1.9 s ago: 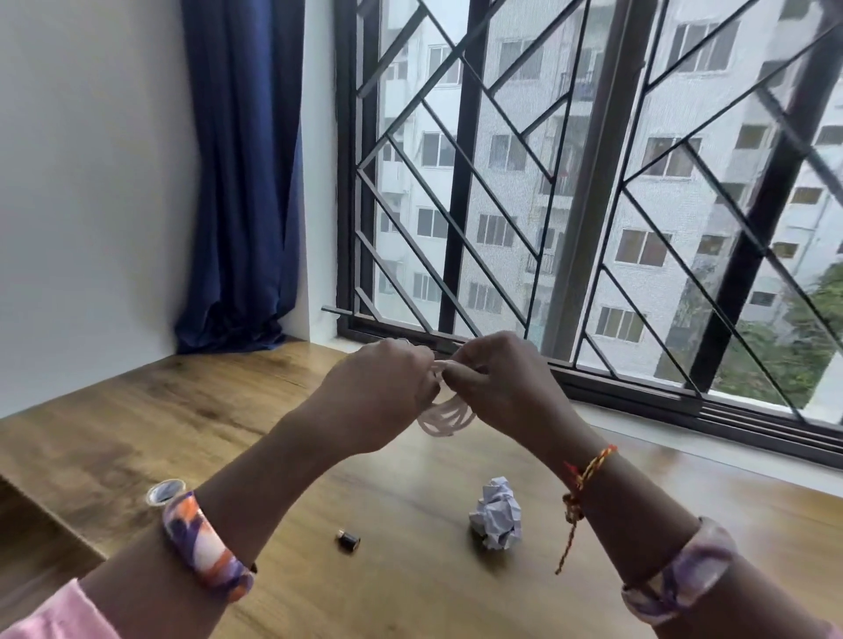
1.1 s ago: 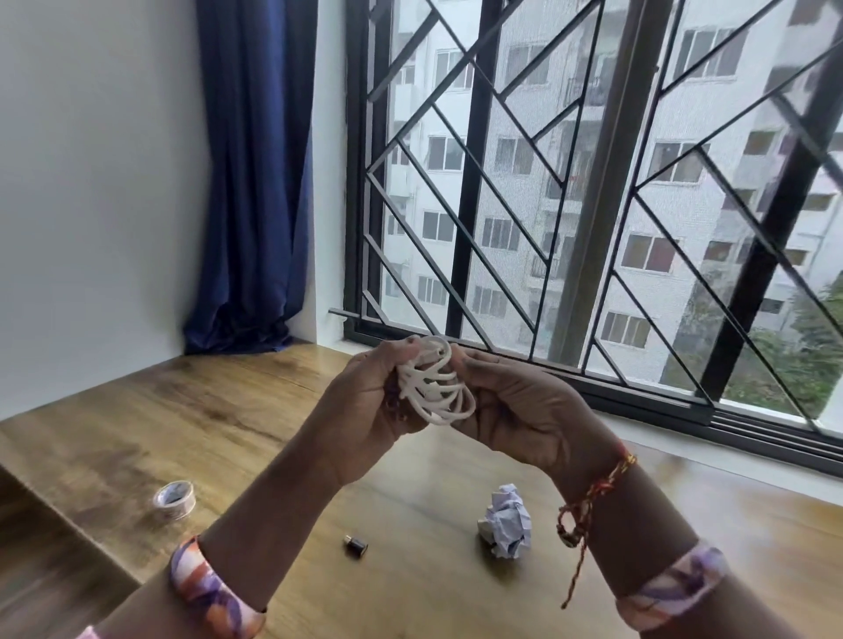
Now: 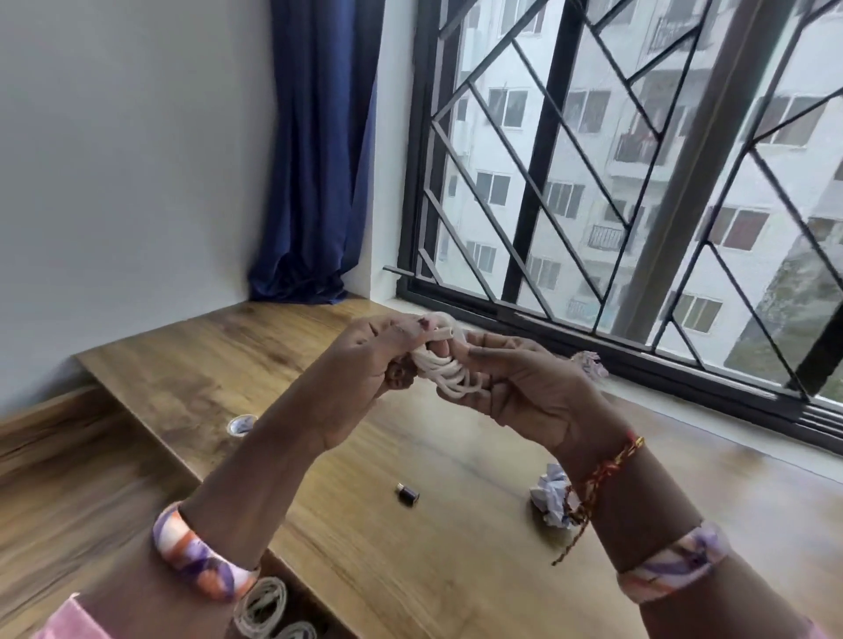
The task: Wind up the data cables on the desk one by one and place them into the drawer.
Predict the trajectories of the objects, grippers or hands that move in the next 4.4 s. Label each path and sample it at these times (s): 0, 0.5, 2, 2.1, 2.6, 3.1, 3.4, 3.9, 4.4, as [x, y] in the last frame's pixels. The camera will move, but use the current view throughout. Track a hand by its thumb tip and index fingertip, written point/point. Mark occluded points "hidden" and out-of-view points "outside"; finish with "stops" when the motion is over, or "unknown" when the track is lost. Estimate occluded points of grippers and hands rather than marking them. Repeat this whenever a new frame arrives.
white data cable: [445, 358] [311, 438] [186, 502] [197, 476] [230, 425] [247, 402] [229, 383] [282, 367] [287, 302]
left hand: [444, 325]/[463, 353] [289, 418]/[299, 430] [183, 493]/[195, 465] [197, 488]/[217, 458] [243, 415]/[249, 393] [223, 387]/[243, 384] [208, 372]/[204, 370] [256, 343]/[258, 369] [279, 287]/[312, 302]
right hand: [452, 356]/[432, 348] [311, 436]/[309, 433] [183, 510]/[167, 534] [190, 497]/[177, 510] [252, 438]/[247, 414] [283, 405]/[254, 392] [281, 363]/[251, 355] [383, 289]/[360, 273] [436, 274]/[427, 299]

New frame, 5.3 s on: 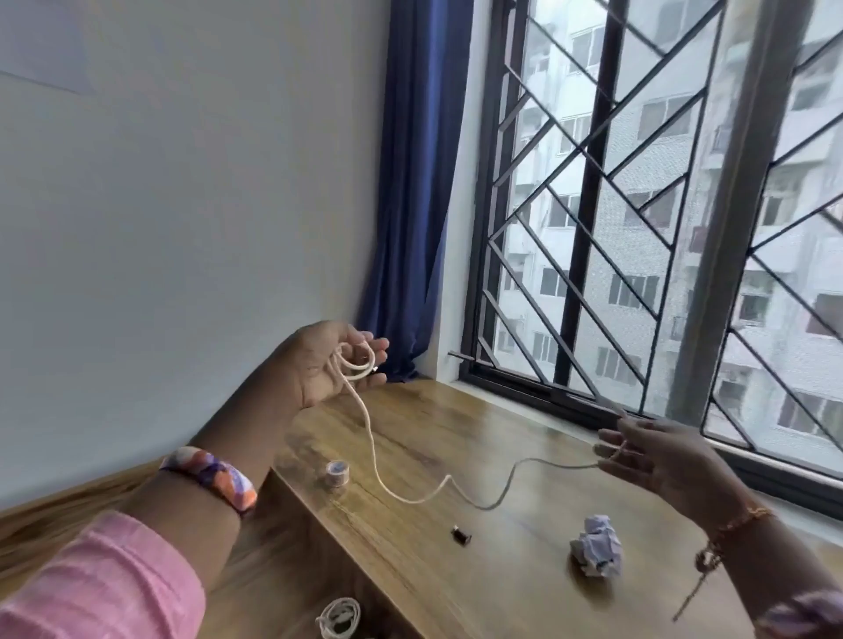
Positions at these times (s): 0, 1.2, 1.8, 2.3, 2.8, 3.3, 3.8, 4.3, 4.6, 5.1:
white data cable: [375, 455] [800, 406] [826, 337] outside outside outside outside [837, 298] outside outside
left hand: [365, 344]/[377, 342] [804, 283]/[816, 297] [649, 277]/[657, 286] [635, 384]/[639, 390] [745, 348]/[716, 403] [689, 227]/[712, 220] outside/[842, 396] [753, 239]/[767, 219] outside [800, 201]/[818, 186]
right hand: [619, 424]/[609, 428] [778, 339]/[798, 334] outside outside outside outside outside outside outside outside

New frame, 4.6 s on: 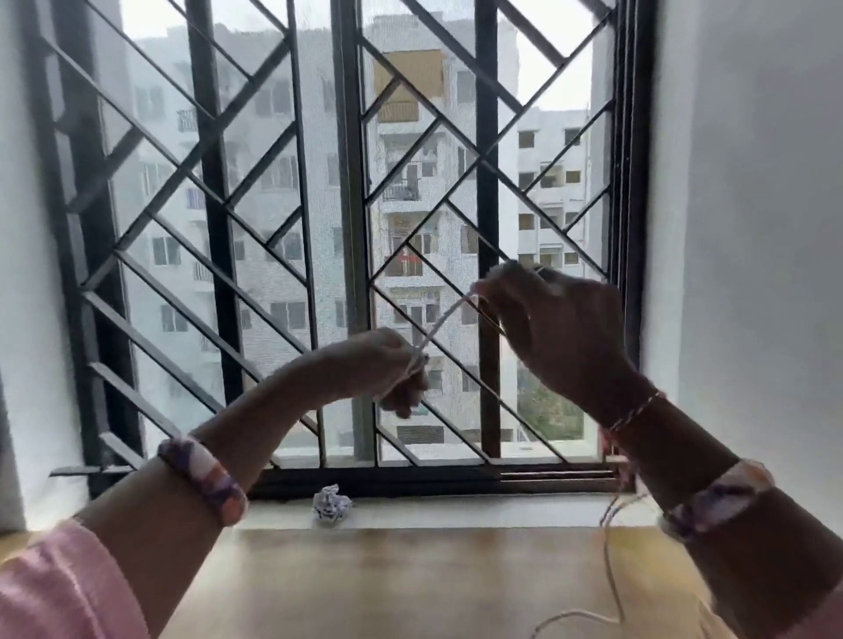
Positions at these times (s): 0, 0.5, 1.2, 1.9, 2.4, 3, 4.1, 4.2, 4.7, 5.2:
white data cable: [435, 332] [381, 273] [353, 206] [293, 190] [504, 235] [599, 318] [561, 270] [568, 271] [582, 256] [568, 263]
left hand: [422, 355]/[418, 388] [331, 231]/[327, 213] [335, 119]/[302, 98] outside [500, 139]/[566, 209] [572, 194]/[656, 241] [529, 235]/[542, 244] [533, 258]/[544, 262] [594, 246]/[532, 270] [551, 236]/[535, 187]
right hand: [476, 274]/[487, 287] [460, 326]/[473, 330] [502, 336]/[521, 319] [430, 318]/[430, 300] [578, 189]/[561, 216] [582, 259]/[594, 231] [552, 196]/[550, 213] [554, 197]/[554, 214] [557, 186]/[561, 190] [560, 191]/[548, 220]

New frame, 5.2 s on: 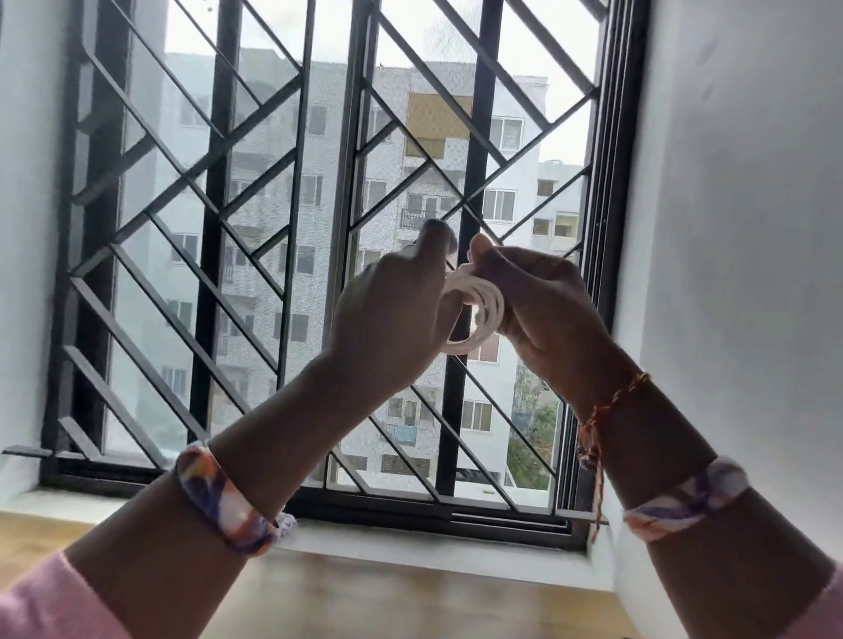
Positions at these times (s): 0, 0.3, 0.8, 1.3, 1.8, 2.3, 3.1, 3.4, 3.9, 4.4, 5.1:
white data cable: [474, 310] [459, 304] [438, 342] [465, 343] [462, 343] [489, 346] [487, 329] [494, 319] [476, 338] [447, 338] [431, 332]
left hand: [462, 283]/[451, 238] [429, 294]/[432, 266] [444, 305]/[425, 315] [468, 341]/[470, 348] [468, 304]/[491, 328] [479, 286]/[480, 340] [474, 314]/[497, 344] [500, 355]/[518, 340] [475, 345]/[467, 344] [454, 326]/[432, 338] [418, 324]/[418, 319]
right hand: [471, 245]/[460, 269] [471, 249]/[449, 279] [444, 320]/[445, 352] [475, 349]/[465, 352] [461, 334]/[455, 290] [488, 286]/[489, 290] [510, 261]/[503, 277] [505, 275]/[502, 290] [492, 287]/[489, 292] [468, 302]/[470, 306] [433, 290]/[436, 309]

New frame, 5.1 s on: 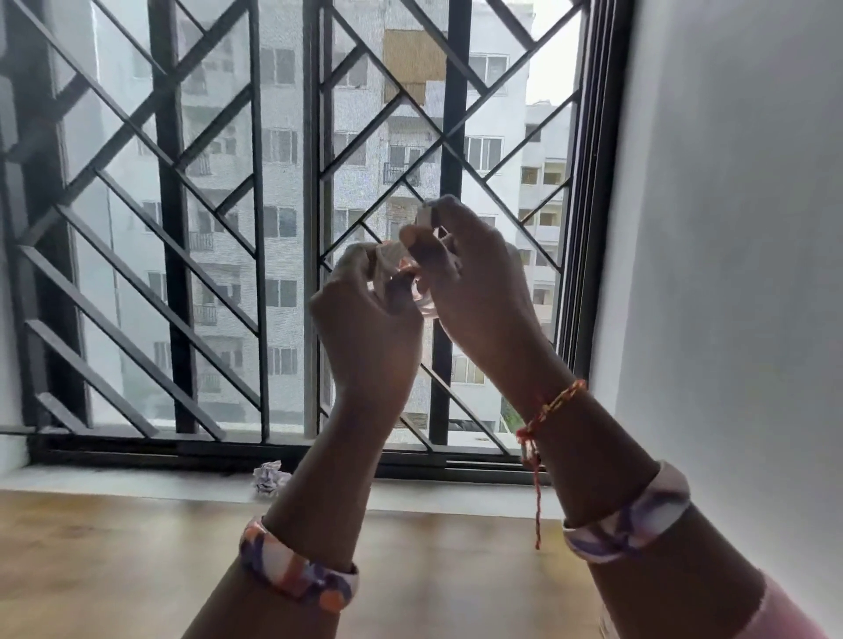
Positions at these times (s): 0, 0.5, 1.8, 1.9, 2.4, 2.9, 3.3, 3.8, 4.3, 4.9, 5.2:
white data cable: [406, 274] [450, 288] [441, 308] [450, 295] [377, 272] [60, 322] outside hidden outside outside outside
left hand: [392, 266]/[392, 261] [423, 268]/[424, 259] [421, 294]/[425, 277] [427, 285]/[435, 278] [325, 223]/[359, 267] outside/[52, 146] outside unknown
right hand: [405, 225]/[409, 246] [455, 229]/[457, 241] [440, 312]/[442, 310] [476, 290]/[501, 254] [325, 345]/[249, 410] [134, 267]/[88, 337] unknown

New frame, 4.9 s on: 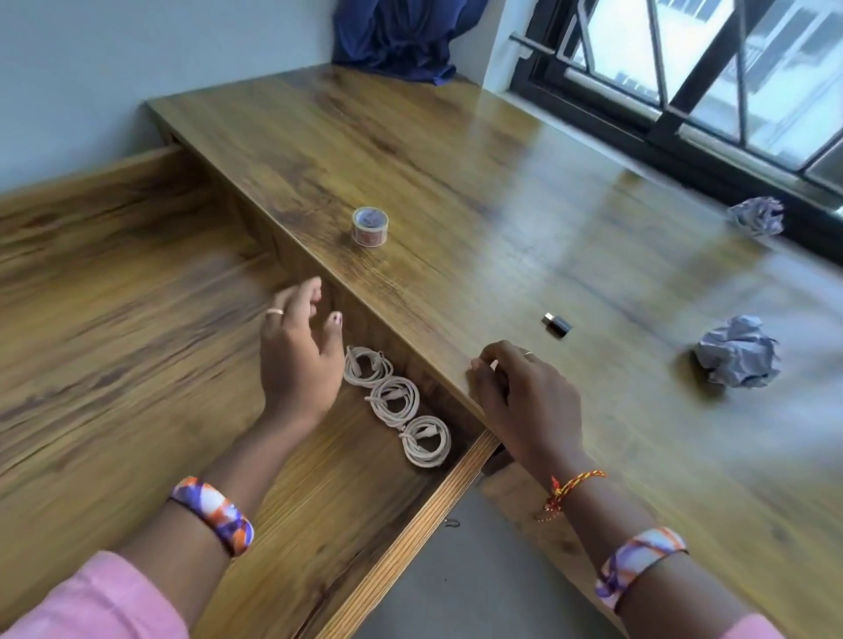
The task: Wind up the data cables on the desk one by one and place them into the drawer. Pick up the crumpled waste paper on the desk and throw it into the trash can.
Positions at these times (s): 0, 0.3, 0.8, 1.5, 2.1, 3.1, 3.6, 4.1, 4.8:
small tape roll: [370, 227] [370, 227] [332, 360] outside outside outside hidden hidden hidden
wooden drawer: [165, 382] [165, 382] [165, 382] [165, 382] [165, 382] [234, 382] [281, 307] [299, 280] hidden
crumpled white paper ball: [738, 353] [738, 353] [738, 353] [738, 353] [738, 353] [738, 353] [738, 353] [738, 353] [745, 332]
left hand: [331, 314]/[318, 279] [403, 258]/[380, 193] [321, 375]/[323, 363] outside/[240, 600] outside [144, 452]/[89, 450] [321, 328]/[296, 328] [397, 291]/[359, 291] [725, 295]/[726, 280]
right hand: [475, 363]/[483, 367] [561, 344]/[593, 309] [508, 358]/[503, 347] [287, 599]/[268, 603] outside [194, 637]/[192, 544] [391, 471]/[428, 373] [453, 423]/[472, 368] [712, 339]/[746, 294]

